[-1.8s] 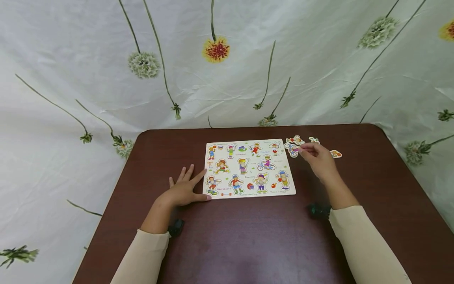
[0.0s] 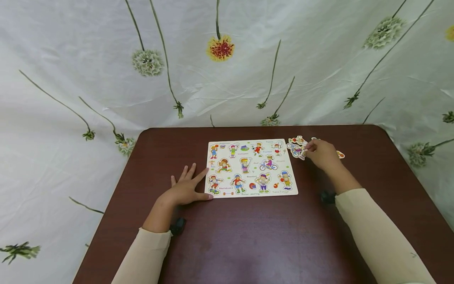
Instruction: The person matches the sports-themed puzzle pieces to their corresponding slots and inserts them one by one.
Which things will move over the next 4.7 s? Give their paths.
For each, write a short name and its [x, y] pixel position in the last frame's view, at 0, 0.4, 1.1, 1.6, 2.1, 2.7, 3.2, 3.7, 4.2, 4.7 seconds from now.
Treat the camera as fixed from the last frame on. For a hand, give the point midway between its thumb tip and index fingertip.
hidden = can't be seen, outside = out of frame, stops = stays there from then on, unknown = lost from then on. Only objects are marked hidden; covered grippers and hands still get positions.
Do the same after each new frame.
green-shirted racket player puzzle piece: [306, 151] [281, 150] [241, 149] [232, 150] stops
right hand: [296, 150] [272, 148] [232, 149] [224, 150] [224, 150] [232, 140] [266, 133] [289, 138] [288, 148] [289, 148]

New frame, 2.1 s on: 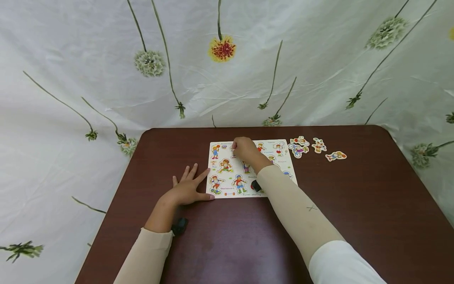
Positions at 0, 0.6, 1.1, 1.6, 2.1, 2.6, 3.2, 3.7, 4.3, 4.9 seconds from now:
cyclist puzzle piece: [299, 149] [299, 149] [299, 149] [299, 149] [299, 149] [299, 148] [286, 154] [271, 163] stops
right hand: [225, 151] [234, 140] [268, 133] [290, 139] [290, 148] [291, 148] [277, 153] [262, 161] [261, 164] [264, 160]

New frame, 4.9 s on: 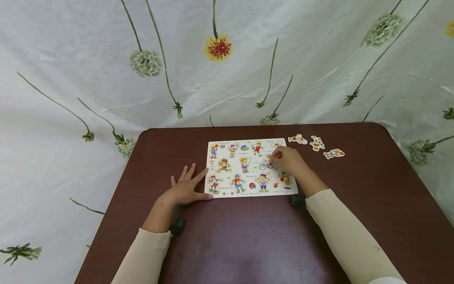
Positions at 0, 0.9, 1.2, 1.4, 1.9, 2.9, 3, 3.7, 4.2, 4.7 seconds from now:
basketball player puzzle piece: [334, 154] [334, 154] [334, 154] [333, 154] [333, 153] [252, 143] [245, 144] [212, 149] stops
right hand: [262, 158] [311, 148] [323, 151] [325, 152] [324, 152] [244, 144] [236, 145] [205, 149] [205, 151] [203, 146]

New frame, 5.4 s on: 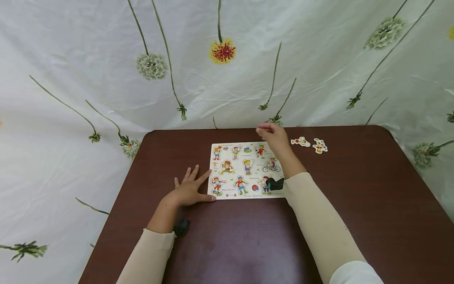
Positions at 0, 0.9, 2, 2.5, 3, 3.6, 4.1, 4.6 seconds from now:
puzzle piece of athlete in white top and red shorts: [301, 142] [299, 141] [284, 144] [281, 149] stops
right hand: [248, 128] [290, 138] [277, 143] [271, 150] [271, 151] [284, 136] [306, 133] [310, 144]

